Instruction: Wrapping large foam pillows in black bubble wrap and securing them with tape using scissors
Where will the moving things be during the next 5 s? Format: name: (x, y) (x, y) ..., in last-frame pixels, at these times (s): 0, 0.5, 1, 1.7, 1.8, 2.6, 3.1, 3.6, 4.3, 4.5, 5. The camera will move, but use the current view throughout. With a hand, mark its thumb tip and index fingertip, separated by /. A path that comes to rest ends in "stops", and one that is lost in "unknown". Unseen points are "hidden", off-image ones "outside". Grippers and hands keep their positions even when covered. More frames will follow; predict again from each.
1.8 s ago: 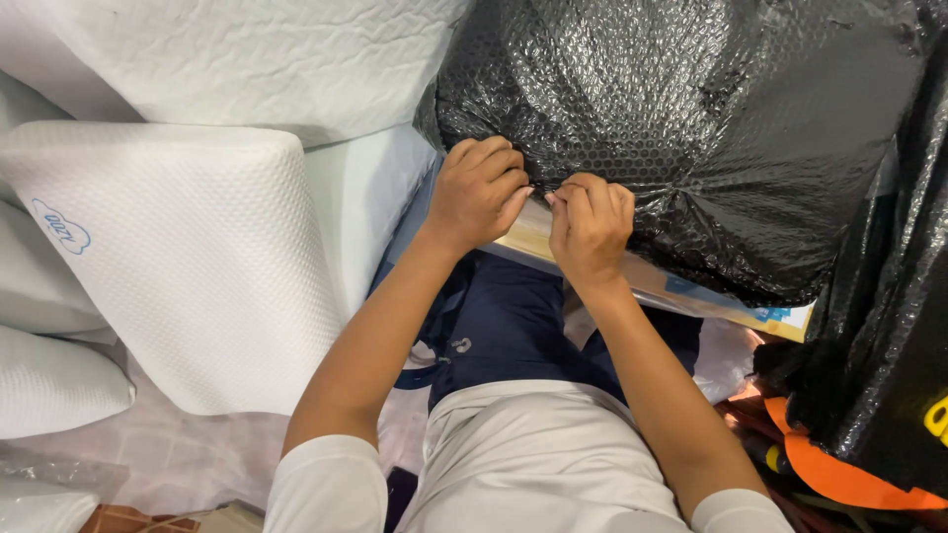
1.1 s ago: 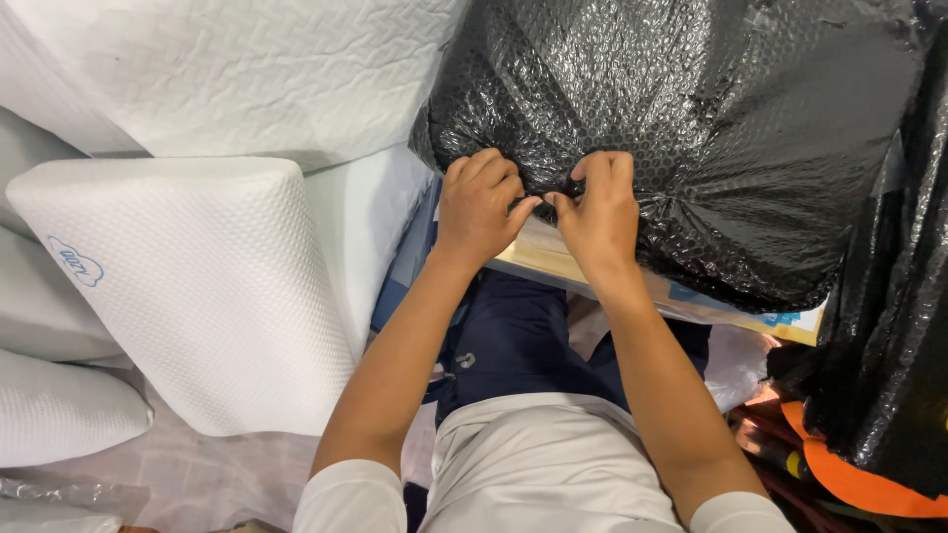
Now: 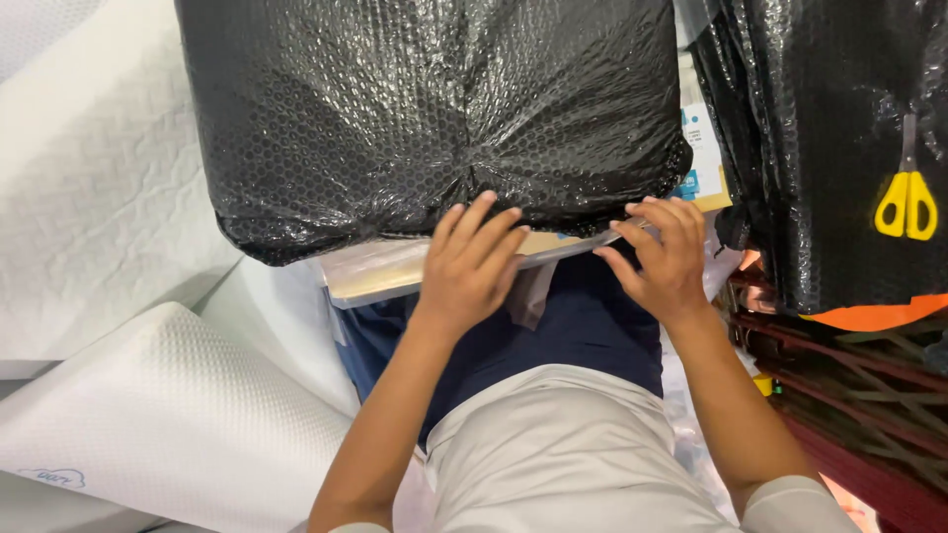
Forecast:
pillow wrapped in black bubble wrap: (437, 89) (462, 76) (462, 79) (455, 81) (453, 79) (459, 62) (480, 58) (487, 49) (489, 55) stops
left hand: (529, 252)/(530, 230) (596, 225)/(593, 204) (593, 204)/(585, 202) (590, 195)/(577, 198) (591, 194)/(582, 192) (584, 201)/(606, 180) (641, 204)/(620, 185) (682, 193)/(682, 153) (679, 195)/(674, 157) stops
right hand: (598, 243)/(615, 221) (608, 215)/(612, 219) (606, 193)/(614, 198) (600, 189)/(629, 178) (602, 191)/(637, 171) (673, 174)/(680, 173) (724, 195)/(737, 143) (698, 138)/(706, 130) (667, 127)/(674, 118) (665, 128)/(677, 115) (690, 118)/(689, 121)

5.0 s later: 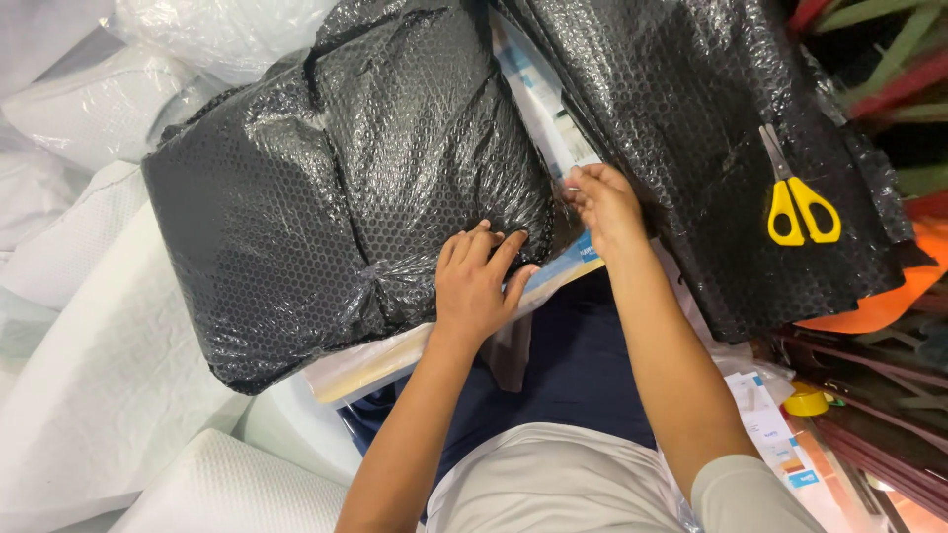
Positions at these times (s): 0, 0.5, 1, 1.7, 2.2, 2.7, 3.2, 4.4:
pillow wrapped in black bubble wrap: (348, 195) (334, 217) (338, 231) (329, 227) (308, 278) (321, 306) (338, 290) (326, 294)
left hand: (538, 263)/(524, 233) (407, 272)/(401, 250) (454, 312)/(430, 274) (211, 386)/(218, 382) (258, 382)/(235, 383) (232, 366)/(201, 366) (223, 284)/(184, 271) (250, 415)/(159, 393)
right hand: (574, 170)/(578, 172) (568, 226)/(569, 190) (542, 262)/(553, 196) (554, 243)/(548, 240) (468, 184)/(472, 153) (491, 263)/(512, 241) (502, 375)/(522, 354) (416, 237)/(410, 210)

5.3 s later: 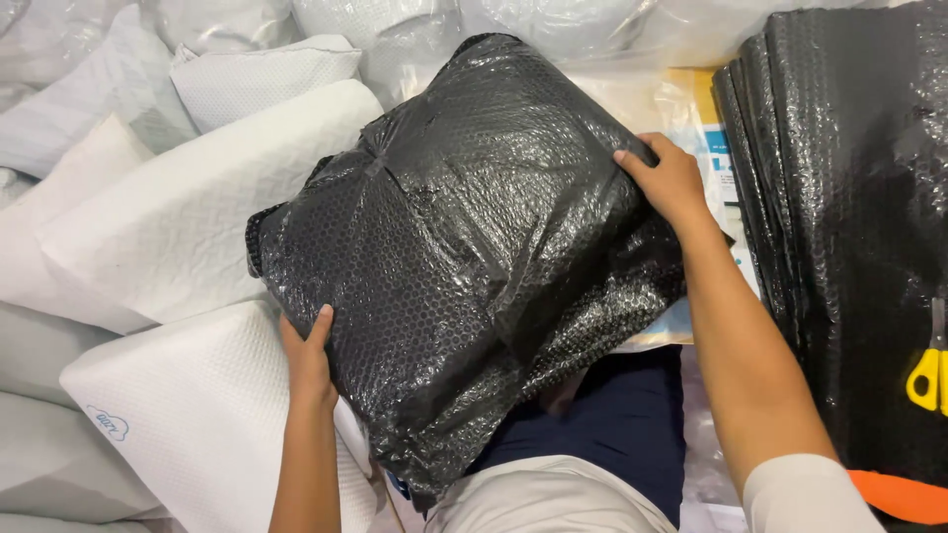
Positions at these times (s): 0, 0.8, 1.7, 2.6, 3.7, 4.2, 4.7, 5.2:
pillow wrapped in black bubble wrap: (467, 252) (547, 189) (554, 222) (557, 219) (553, 220) (552, 215) (563, 205) (568, 213)
left hand: (331, 290)/(284, 295) (409, 180)/(360, 137) (512, 381)/(520, 328) (361, 324)/(357, 333) (519, 345)/(531, 322) (526, 340)/(534, 330) (518, 316)/(535, 304) (342, 353)/(375, 330)
right hand: (614, 155)/(635, 140) (718, 217)/(754, 196) (570, 384)/(577, 331) (612, 343)/(607, 339) (600, 357)/(600, 351) (682, 332)/(677, 315) (774, 343)/(757, 319) (784, 336)/(774, 300)

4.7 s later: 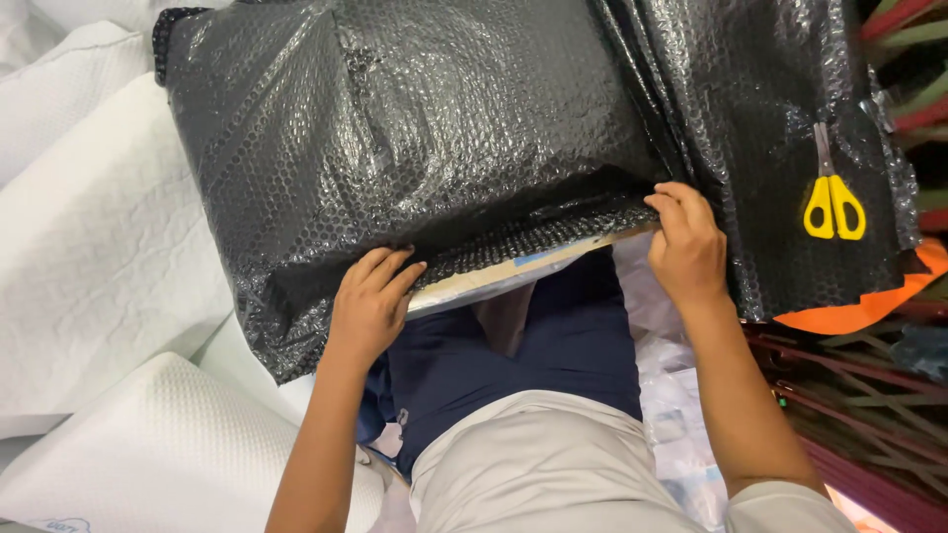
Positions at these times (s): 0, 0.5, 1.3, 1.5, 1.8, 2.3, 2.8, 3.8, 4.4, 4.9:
pillow wrapped in black bubble wrap: (415, 148) (437, 148) (414, 114) (409, 111) (404, 112) (409, 106) (412, 112) (388, 118) stops
yellow-handled scissors: (831, 192) (831, 192) (831, 192) (831, 192) (831, 192) (831, 192) (831, 192) (831, 192) (819, 187) (890, 244)
left hand: (413, 282)/(425, 265) (247, 384)/(271, 349) (211, 328)/(231, 320) (215, 313)/(232, 313) (205, 319)/(224, 337) (210, 295)/(233, 304) (246, 285)/(212, 279) (454, 255)/(436, 225) (787, 132)/(795, 102) (897, 104)/(894, 94)
right hand: (673, 220)/(650, 201) (677, 211)/(660, 177) (668, 184)/(662, 164) (661, 178)/(655, 163) (643, 171)/(652, 165) (660, 141)/(662, 144) (655, 146)/(661, 146) (776, 190)/(791, 175) (821, 213)/(854, 210) (857, 243)/(917, 241)

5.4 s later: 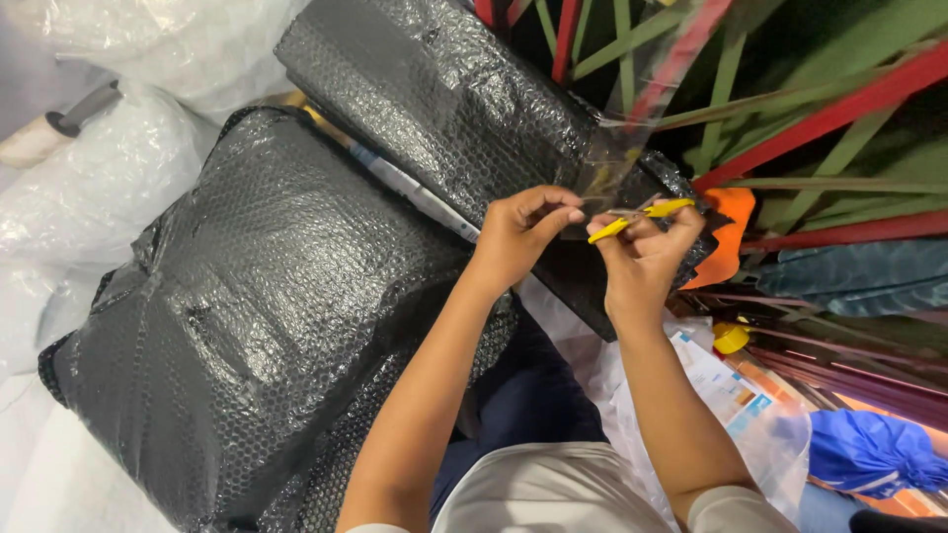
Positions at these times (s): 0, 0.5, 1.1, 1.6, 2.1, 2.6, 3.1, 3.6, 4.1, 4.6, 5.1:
yellow-handled scissors: (637, 219) (600, 257) (584, 276) (594, 319) (571, 334) (562, 331) (553, 327) (558, 316) (554, 316) (541, 322) (607, 182)
long strip of clear packing tape: (637, 111) (615, 146) (608, 167) (565, 184) (537, 213) (530, 220) (522, 224) (512, 228) (486, 245) (454, 240) (454, 240)
small piece of clear tape: hidden hidden hidden hidden hidden hidden hidden hidden hidden (460, 322) (383, 398)
left hand: (580, 212)/(580, 199) (550, 265)/(546, 255) (533, 281)/(533, 274) (504, 287)/(503, 280) (498, 291)/(494, 285) (504, 292)/(500, 279) (505, 292)/(501, 280) (506, 292)/(501, 280) (501, 297)/(497, 285) (457, 317)/(457, 315) (380, 392)/(378, 396)
right hand: (590, 218)/(662, 198) (566, 260)/(620, 245) (552, 280)/(600, 264) (577, 351)/(598, 319) (583, 365)/(584, 343) (574, 364)/(575, 347) (562, 354)/(564, 340) (572, 341)/(572, 328) (566, 338)/(572, 338) (547, 356)/(567, 330) (617, 195)/(634, 182)

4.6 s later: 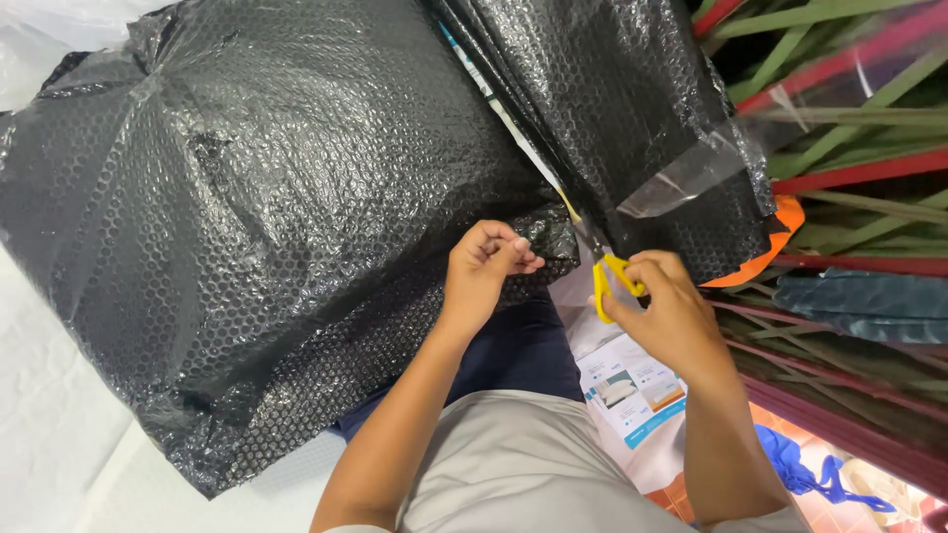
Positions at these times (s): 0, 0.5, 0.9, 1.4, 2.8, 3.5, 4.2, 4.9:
pillow wrapped in black bubble wrap: (267, 207) (267, 207) (267, 207) (267, 207) (310, 246) (275, 233) (267, 203) (258, 200)
yellow-handled scissors: (607, 269) (698, 155) (680, 183) stops
small piece of clear tape: (523, 247) (438, 300) (419, 356) (418, 366) (429, 345) (390, 303) (376, 238) (352, 229)
left hand: (522, 241)/(520, 240) (437, 292)/(431, 297) (424, 335)/(419, 334) (409, 357)/(407, 357) (360, 386)/(361, 377) (339, 348)/(329, 339) (304, 315)/(304, 299) (312, 295)/(309, 288)
right hand: (606, 304)/(627, 285) (703, 172)/(728, 163) (428, 345)/(415, 308) (414, 373)/(417, 361) (429, 353)/(430, 358) (394, 318)/(398, 322) (382, 260)/(377, 237) (362, 269)/(362, 244)

